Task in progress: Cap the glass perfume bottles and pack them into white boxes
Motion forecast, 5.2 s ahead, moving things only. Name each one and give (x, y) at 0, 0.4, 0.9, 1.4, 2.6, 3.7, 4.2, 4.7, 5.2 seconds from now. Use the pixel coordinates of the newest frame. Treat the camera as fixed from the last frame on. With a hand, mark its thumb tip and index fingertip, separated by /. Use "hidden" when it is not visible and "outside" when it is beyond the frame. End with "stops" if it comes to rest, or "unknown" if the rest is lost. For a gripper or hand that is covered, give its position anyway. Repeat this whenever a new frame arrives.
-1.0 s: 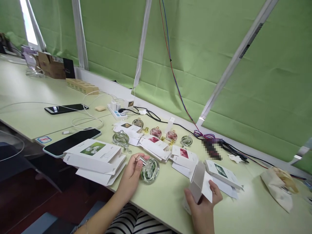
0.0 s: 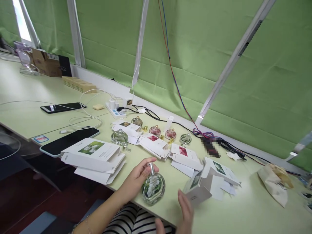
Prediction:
round green glass perfume bottle: (154, 188) (154, 188) (153, 185) (156, 181) (153, 185) (149, 178) (163, 187) (164, 187) (166, 184)
small clear bottle cap: (151, 167) (156, 169) (148, 157) (147, 154) stops
left hand: (152, 167)/(156, 162) (158, 164)/(161, 168) (149, 158)/(152, 154) (152, 172)/(156, 162) (155, 189)/(154, 183) (142, 182)/(151, 169) (158, 164)/(159, 163) (155, 161)/(154, 158) (154, 163)/(152, 167)

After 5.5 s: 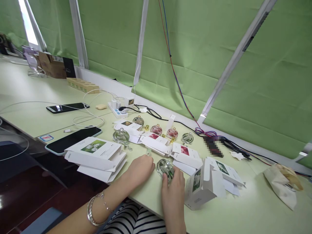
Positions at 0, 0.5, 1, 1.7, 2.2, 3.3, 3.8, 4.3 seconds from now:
round green glass perfume bottle: (165, 169) (162, 157) (158, 153) stops
white perfume box with gardenia picture: (200, 187) (200, 187) (200, 187) (203, 184) (181, 194) hidden hidden (206, 195)
white cardboard insert: hidden hidden hidden hidden (170, 189) (148, 188) (154, 183) (154, 182)
left hand: (151, 163)/(149, 171) (151, 162)/(149, 169) (151, 159)/(149, 165) (152, 166)/(149, 172) (159, 183)/(167, 184) (138, 168)/(138, 162) (144, 168)/(148, 163) (145, 171)/(147, 162)
right hand: (169, 174)/(170, 167) (165, 161)/(166, 158) (163, 159)/(161, 158) (192, 187)/(223, 193) (188, 209)/(189, 192) unknown

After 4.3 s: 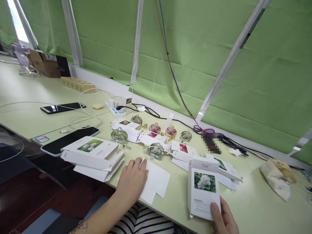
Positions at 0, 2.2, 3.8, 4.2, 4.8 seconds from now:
white perfume box with gardenia picture: (204, 191) (190, 200) (188, 187) (189, 184) (169, 195)
white cardboard insert: (153, 180) (164, 180) stops
left hand: (144, 170)/(146, 161) (149, 209)/(172, 193) (162, 194)/(163, 198) (162, 205)/(169, 199) (152, 186)/(149, 156)

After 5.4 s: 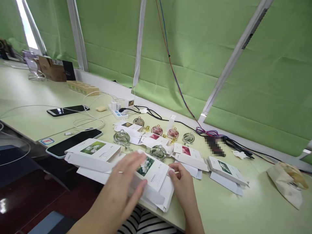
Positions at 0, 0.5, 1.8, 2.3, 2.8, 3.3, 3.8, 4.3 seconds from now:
white perfume box with gardenia picture: (152, 175) (149, 181) (144, 168) stops
white perfume box with printed text: (172, 122) (172, 122) (178, 122) (183, 108) (216, 194) (227, 198) (231, 203) (227, 198)
left hand: (142, 179)/(146, 156) (161, 202)/(162, 177) unknown
right hand: (171, 170)/(168, 169) (178, 170)/(175, 167) (169, 119)/(173, 118) (192, 107)/(194, 105) (212, 202)/(210, 184) (185, 194)/(221, 191) (190, 194)/(218, 187) (194, 202)/(227, 194)

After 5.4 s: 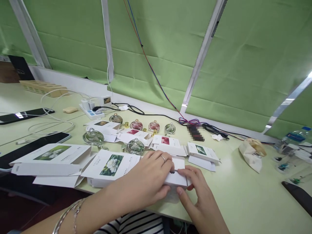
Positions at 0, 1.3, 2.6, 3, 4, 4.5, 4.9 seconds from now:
white perfume box with printed text: (175, 178) (172, 180) (158, 207) (161, 205) (185, 185) (195, 183) (193, 185)
white cardboard insert: hidden hidden (157, 211) (163, 212) (181, 181) (190, 171) (176, 168)
round pale green glass perfume bottle: hidden hidden hidden hidden (182, 179) (188, 164) (167, 158)
left hand: (167, 183)/(172, 174) (169, 184)/(166, 170) (138, 202)/(147, 196) (156, 206)/(149, 201) (176, 165)/(174, 156) (185, 149)/(183, 143) (167, 151)/(165, 150)
right hand: (182, 185)/(178, 173) (190, 178)/(187, 178) (173, 209)/(163, 196) (167, 209)/(165, 192) (181, 190)/(185, 185) (189, 187)/(200, 174) (194, 190)/(191, 177)

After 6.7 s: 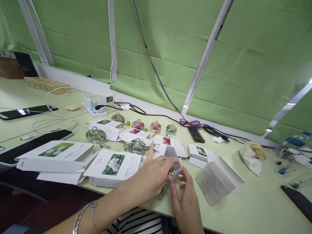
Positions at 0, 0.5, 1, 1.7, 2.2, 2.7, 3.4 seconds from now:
white cardboard insert: (172, 162) (185, 156) (194, 195) (168, 204) (169, 196) (172, 200) (175, 201)
round pale green glass perfume bottle: (165, 186) (162, 190) (163, 179) (165, 167) (177, 159) (191, 168) (195, 168)
left hand: (165, 174)/(178, 167) (163, 173)/(175, 167) (171, 156)/(175, 149) (173, 226)/(178, 211) (175, 227)/(177, 194) (163, 224)/(183, 212) (173, 224)/(181, 204)
right hand: (175, 183)/(181, 169) (187, 169)/(193, 165) (202, 178)/(197, 180) (175, 182)/(175, 189) (177, 161)/(179, 156) (193, 169)/(196, 165) (198, 171)/(200, 164)

